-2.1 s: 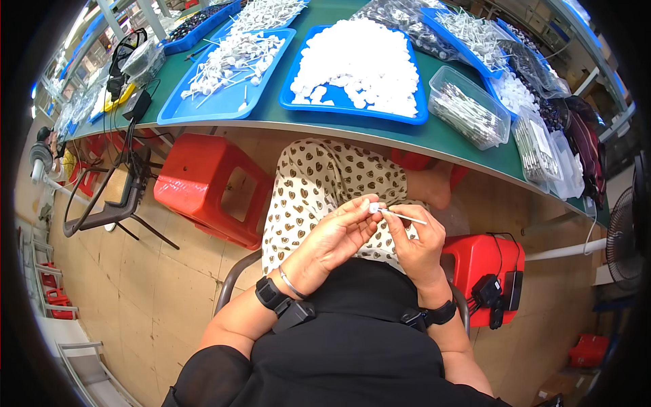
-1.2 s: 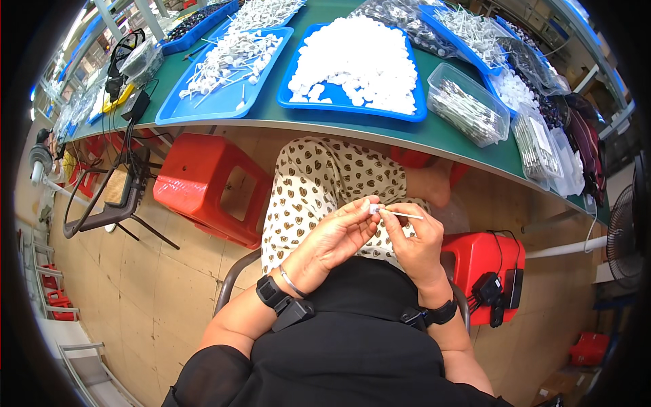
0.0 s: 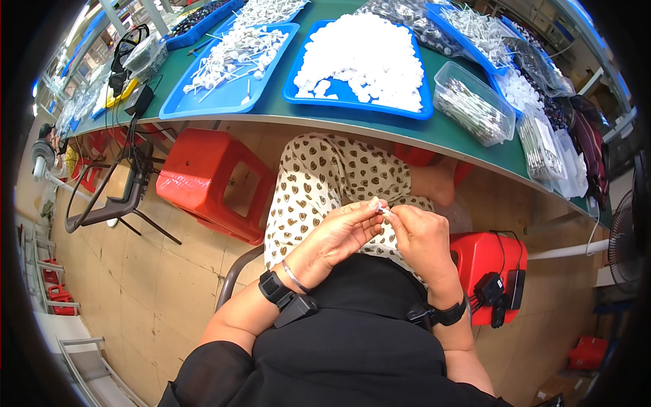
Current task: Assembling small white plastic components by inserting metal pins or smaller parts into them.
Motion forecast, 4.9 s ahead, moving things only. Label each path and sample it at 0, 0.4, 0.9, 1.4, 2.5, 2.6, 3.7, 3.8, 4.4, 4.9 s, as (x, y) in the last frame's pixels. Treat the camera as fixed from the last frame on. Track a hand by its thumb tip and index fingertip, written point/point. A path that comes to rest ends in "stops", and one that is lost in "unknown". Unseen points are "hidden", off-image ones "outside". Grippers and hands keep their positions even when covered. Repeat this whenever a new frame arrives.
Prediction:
left hand: (372, 203)/(382, 203) (377, 204)/(386, 205) (365, 201)/(372, 207) (223, 43)/(222, 43) (360, 68)/(361, 59) (365, 73)/(366, 64) (383, 209)/(387, 202) (381, 207)/(386, 201) (381, 204)/(385, 200) (378, 202)/(383, 201)
right hand: (392, 214)/(398, 218) (391, 214)/(395, 215) (384, 215)/(388, 213) (492, 105)/(490, 95) (516, 98)/(513, 91) (517, 97)/(514, 90) (406, 204)/(406, 197) (405, 205)/(405, 197) (403, 208)/(406, 199) (400, 209)/(404, 199)

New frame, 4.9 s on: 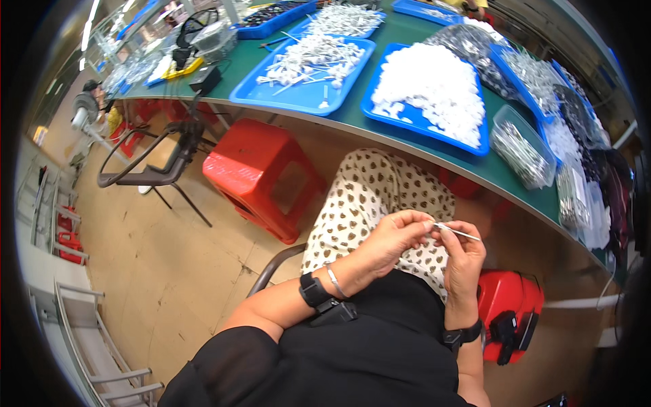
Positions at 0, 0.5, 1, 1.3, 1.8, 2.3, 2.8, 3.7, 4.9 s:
thin white metal-tipped pin: (458, 232) (453, 230) (452, 231) (451, 232) (456, 230) (457, 233) (452, 237) (445, 239) (430, 234)
left hand: (428, 222)/(432, 222) (423, 222)/(427, 222) (422, 222)/(426, 222) (421, 222)/(425, 224) (419, 219)/(428, 214) (414, 216)/(425, 214) (409, 206)/(427, 220) (411, 208)/(428, 219) (417, 221)/(425, 224)
right hand: (445, 232)/(450, 224) (443, 230)/(445, 223) (442, 231)/(444, 224) (441, 231)/(443, 225) (448, 228)/(449, 222) (446, 233)/(448, 226) (439, 237)/(441, 230) (432, 237)/(438, 231) (433, 237)/(437, 240)

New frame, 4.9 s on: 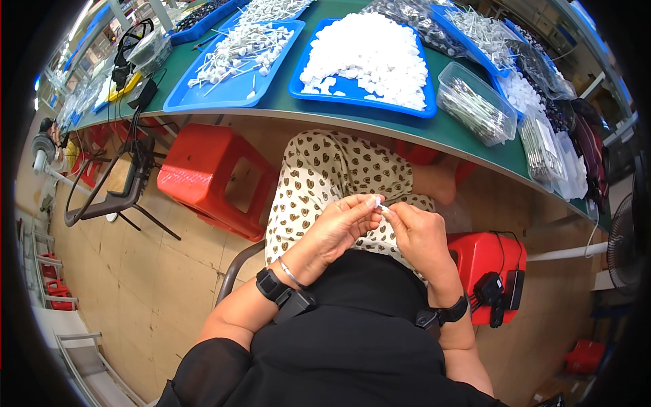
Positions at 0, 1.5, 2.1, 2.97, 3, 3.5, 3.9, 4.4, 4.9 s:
thin white metal-tipped pin: hidden hidden hidden (530, 85) (532, 89) (437, 180) (423, 199) stops
left hand: (371, 198)/(380, 199) (229, 33)/(230, 32) (371, 92)/(369, 85) (376, 95)/(376, 89) (375, 96)/(375, 90) (363, 128)/(368, 121) (390, 207)/(395, 200) (383, 207)/(388, 195) (380, 197)/(384, 187)
right hand: (391, 213)/(396, 215) (492, 99)/(493, 94) (468, 96)/(465, 93) (526, 79)/(519, 67) (526, 83)/(519, 70) (431, 183)/(429, 166) (417, 200)/(414, 189) stops

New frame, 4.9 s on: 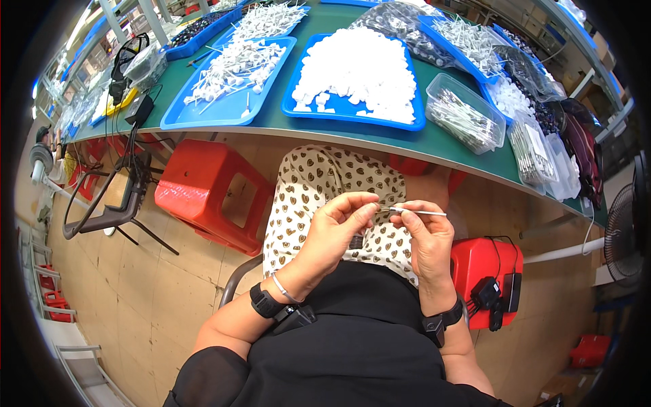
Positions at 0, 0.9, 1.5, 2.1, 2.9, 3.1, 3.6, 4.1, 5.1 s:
thin white metal-tipped pin: (419, 212) (411, 221) (404, 225) (402, 228) (381, 221) (383, 223) (376, 219) (373, 219) hidden
left hand: (373, 209)/(377, 199) (363, 210)/(374, 203) (363, 211)/(375, 204) (365, 212)/(375, 206) (365, 211)/(373, 205) (368, 216)/(377, 213) (365, 215)/(377, 214) (357, 204)/(365, 214) (344, 110)/(344, 102)
right hand: (408, 214)/(407, 205) (394, 224)/(396, 214) (390, 225)/(393, 217) (389, 227)/(391, 219) (386, 228)/(391, 217) (386, 226)/(391, 229) (381, 224)/(385, 224) (376, 222)/(378, 219) (464, 117)/(464, 111)

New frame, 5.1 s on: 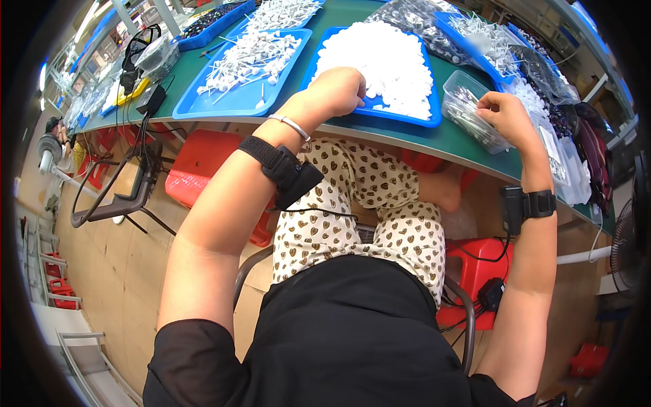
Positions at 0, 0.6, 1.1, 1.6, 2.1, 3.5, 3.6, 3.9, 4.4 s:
small white plastic cap: hidden (366, 86) hidden hidden hidden (394, 219) stops
thin white metal-tipped pin: hidden hidden (401, 216) (432, 216) (433, 219) (435, 216) (435, 216) (435, 221) (429, 224)
left hand: (360, 104)/(360, 95) (372, 79)/(372, 81) (389, 215)/(394, 204) (400, 214)/(409, 206) (391, 212)/(397, 211) (387, 214)/(399, 209) (386, 213)/(399, 208) (383, 208)/(397, 210) (382, 210)/(395, 210)
right hand: (480, 115)/(480, 110) (489, 117)/(485, 123) (403, 229)/(402, 219) (417, 218)/(416, 205) (417, 220)/(415, 209) (419, 220)/(416, 212) (419, 220)/(416, 212) (417, 223)/(416, 214) (409, 225)/(410, 217)

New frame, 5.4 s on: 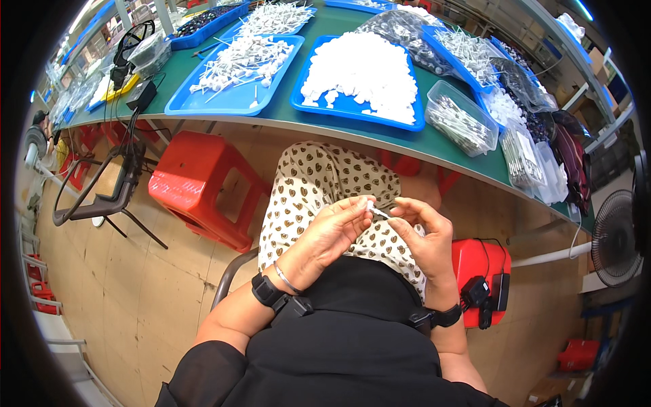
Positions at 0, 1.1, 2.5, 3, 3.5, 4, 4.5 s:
thin white metal-tipped pin: hidden hidden hidden hidden (493, 129) (430, 198) (426, 213)
left hand: (362, 202)/(373, 200) (364, 205)/(372, 213) (352, 136)/(348, 128) (378, 112)/(377, 104) (383, 99)/(378, 96) (381, 189)/(388, 185) (386, 207)/(391, 204)
right hand: (393, 218)/(397, 207) (381, 222)/(382, 218) (473, 144)/(475, 140) (474, 130)/(475, 124) (476, 130)/(472, 125) (420, 202)/(417, 192) (409, 214)/(409, 204)

